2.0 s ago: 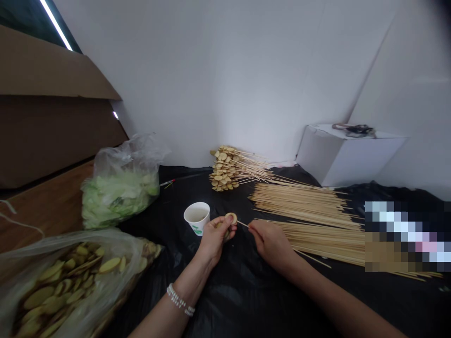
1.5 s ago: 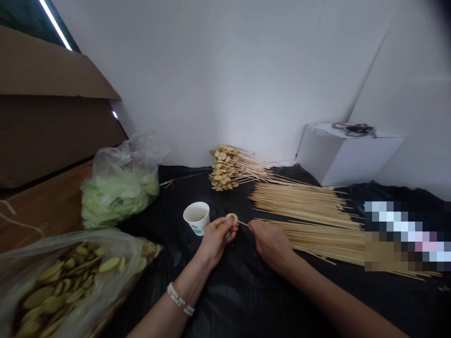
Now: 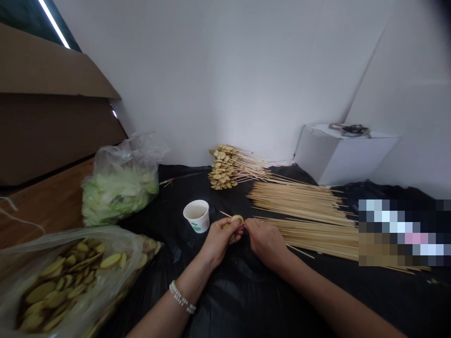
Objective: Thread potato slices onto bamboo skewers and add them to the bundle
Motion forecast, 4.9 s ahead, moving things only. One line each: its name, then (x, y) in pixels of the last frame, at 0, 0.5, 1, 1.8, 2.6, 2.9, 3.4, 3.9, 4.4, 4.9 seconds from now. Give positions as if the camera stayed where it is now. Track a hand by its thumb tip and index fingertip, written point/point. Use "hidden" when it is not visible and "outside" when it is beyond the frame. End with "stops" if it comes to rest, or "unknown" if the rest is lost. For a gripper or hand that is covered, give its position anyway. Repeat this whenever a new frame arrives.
bamboo skewer: (244, 223) (252, 220) (246, 227) (252, 224) (247, 232) (247, 234) (253, 220) (255, 218) (261, 219) (260, 218)
potato slice: (237, 220) (242, 214) (238, 223) (242, 219) (236, 229) (236, 230) (245, 217) (244, 215) (253, 217) (252, 217)
potato slice: hidden hidden hidden hidden hidden hidden (241, 223) (232, 215) (229, 214) (226, 212)
handful of potato slices: hidden (233, 232) (237, 233) (234, 237) (232, 237) (231, 236) (232, 239) (228, 234) (225, 234) (224, 232)
left hand: (242, 220)/(242, 224) (225, 211)/(240, 217) (224, 210)/(249, 218) (235, 218)/(243, 222) (232, 220)/(236, 221) (232, 219)/(237, 222) (235, 220)/(239, 218) (232, 217)/(232, 215) (228, 215)/(227, 212) (226, 213)/(225, 210)
right hand: (251, 228)/(248, 231) (249, 223)/(246, 225) (238, 238)/(244, 239) (242, 230)/(242, 220) (240, 236)/(239, 237) (243, 234)/(239, 238) (251, 222)/(250, 228) (249, 223)/(247, 222) (262, 220)/(259, 228) (261, 220)/(262, 231)

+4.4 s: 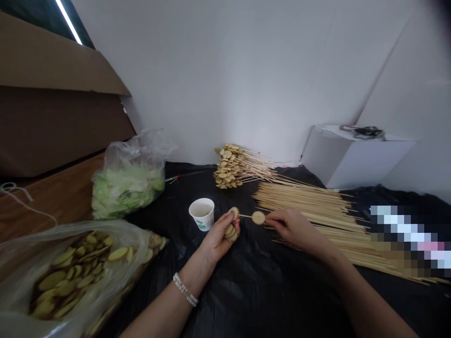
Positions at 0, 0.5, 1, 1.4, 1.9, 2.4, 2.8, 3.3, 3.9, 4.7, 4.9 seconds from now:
bamboo skewer: (267, 220) (266, 219) (263, 221) (259, 221) (258, 222) (256, 223) (255, 223) (256, 222) (259, 223) (257, 225) (255, 224)
potato slice: (259, 218) (258, 217) (256, 219) (252, 218) (251, 219) (250, 220) stops
right hand: (268, 220)/(265, 229) (267, 220)/(268, 232) (265, 223)/(265, 233) (262, 223)/(259, 229) (261, 224)/(258, 229) (258, 226)/(256, 232) (257, 226)/(256, 234) (257, 225)/(256, 233) (259, 224)/(260, 235) (257, 227)/(258, 237) (256, 227)/(256, 237)

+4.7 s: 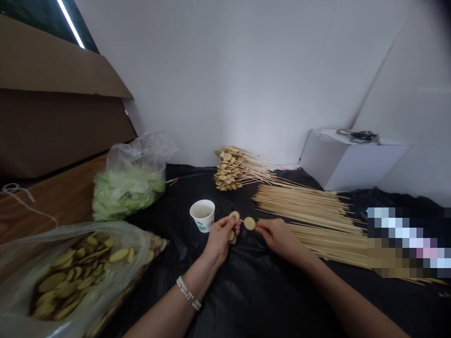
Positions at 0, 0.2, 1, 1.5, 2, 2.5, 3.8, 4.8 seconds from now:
bamboo skewer: (257, 226) (256, 225) (251, 226) (249, 226) (250, 226) (251, 225) (260, 215) (261, 216)
potato slice: (249, 223) (249, 223) (245, 223) (240, 220) (244, 222) (244, 221) (253, 210) (254, 212)
potato slice: (235, 217) (234, 215) (233, 218) (229, 215) (229, 214) (231, 210) (245, 203) (245, 208)
left hand: (239, 216)/(239, 218) (239, 216)/(239, 218) (244, 218)/(243, 219) (244, 218)/(241, 218) (247, 222)/(243, 224) (232, 208)/(235, 210) (230, 215)/(237, 212) (233, 219)/(240, 212)
right hand: (257, 227)/(258, 237) (257, 228)/(257, 238) (251, 228)/(249, 235) (253, 229)/(251, 238) (252, 229)/(250, 239) (252, 227)/(251, 237) (260, 218)/(256, 223) (260, 219)/(261, 228)

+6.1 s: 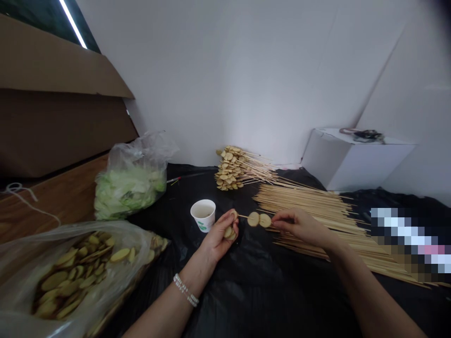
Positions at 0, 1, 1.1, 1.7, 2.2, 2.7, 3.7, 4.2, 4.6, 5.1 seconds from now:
bamboo skewer: (273, 223) (271, 223) (271, 223) (270, 225) (268, 224) (266, 224) (263, 228) (262, 227) (260, 229) (258, 231)
potato slice: (265, 221) (264, 221) (264, 221) (262, 224) (261, 222) (258, 223) (255, 226) (254, 225) (253, 226) (251, 228)
potato slice: (254, 219) (253, 220) (252, 220) (251, 222) (250, 220) (247, 220) (245, 222) (244, 221) (242, 223) (241, 223)
right hand: (272, 224)/(272, 231) (273, 225)/(271, 232) (273, 225)/(272, 232) (271, 227)/(270, 234) (270, 225)/(267, 231) (268, 226)/(265, 233) (264, 230)/(264, 238) (264, 228)/(263, 236) (262, 231)/(261, 239) (260, 232)/(259, 240)

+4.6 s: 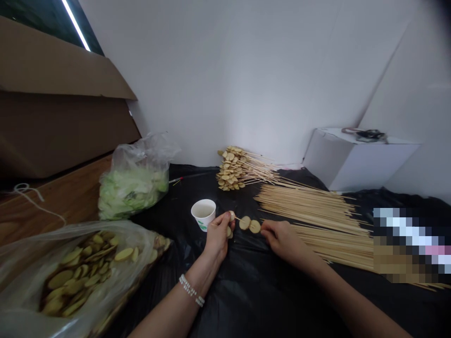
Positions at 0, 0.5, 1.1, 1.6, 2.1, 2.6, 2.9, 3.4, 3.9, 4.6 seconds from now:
bamboo skewer: (262, 229) (260, 231) (259, 230) (258, 231) (256, 232) (255, 233) (256, 232) (264, 220) (262, 157) (252, 157)
potato slice: (255, 226) (253, 228) (252, 228) (252, 228) (249, 229) (248, 230) (249, 228) (256, 215) (250, 153) hidden
potato slice: (245, 223) (243, 223) (243, 223) (243, 223) (240, 224) (239, 225) (239, 223) (248, 209) hidden hidden
potato slice: (230, 216) (231, 216) (231, 216) (231, 217) (230, 217) (231, 217) (231, 217) (238, 201) hidden hidden
right hand: (265, 231)/(263, 240) (262, 233)/(261, 241) (261, 233)/(260, 241) (260, 234)/(259, 241) (258, 234)/(259, 242) (256, 236)/(256, 243) (257, 235)/(256, 242) (263, 221)/(262, 229) (264, 159)/(262, 163) (248, 150)/(248, 152)

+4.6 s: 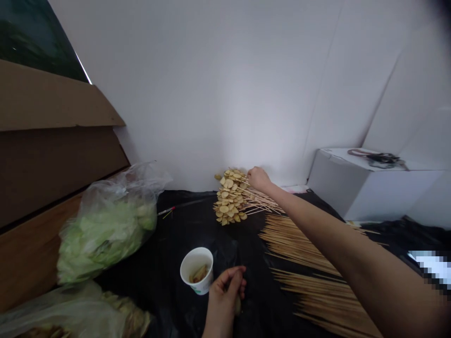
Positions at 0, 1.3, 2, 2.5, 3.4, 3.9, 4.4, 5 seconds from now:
handful of potato slices: (237, 303) (243, 292) (248, 302) (254, 309) (256, 317) (257, 314) (252, 322) (243, 309)
bamboo skewer: hidden hidden (314, 271) (273, 297) (264, 323) (266, 321) (278, 336) (272, 285)
potato slice: hidden hidden (248, 288) (254, 294) (254, 307) (256, 305) (260, 300) (249, 276)
left hand: (243, 270)/(245, 270) (248, 292)/(246, 259) (238, 268)/(252, 262) (237, 269)/(259, 268) (242, 272)/(267, 275) (243, 272)/(269, 276) (250, 276)/(266, 291) (251, 281)/(250, 275)
right hand: (250, 176)/(250, 177) (337, 269)/(330, 272) (326, 275)/(321, 276) (278, 303)/(270, 298) (268, 319)/(257, 306) (267, 319)/(260, 311) (276, 322)/(265, 305) (280, 299)/(273, 291)

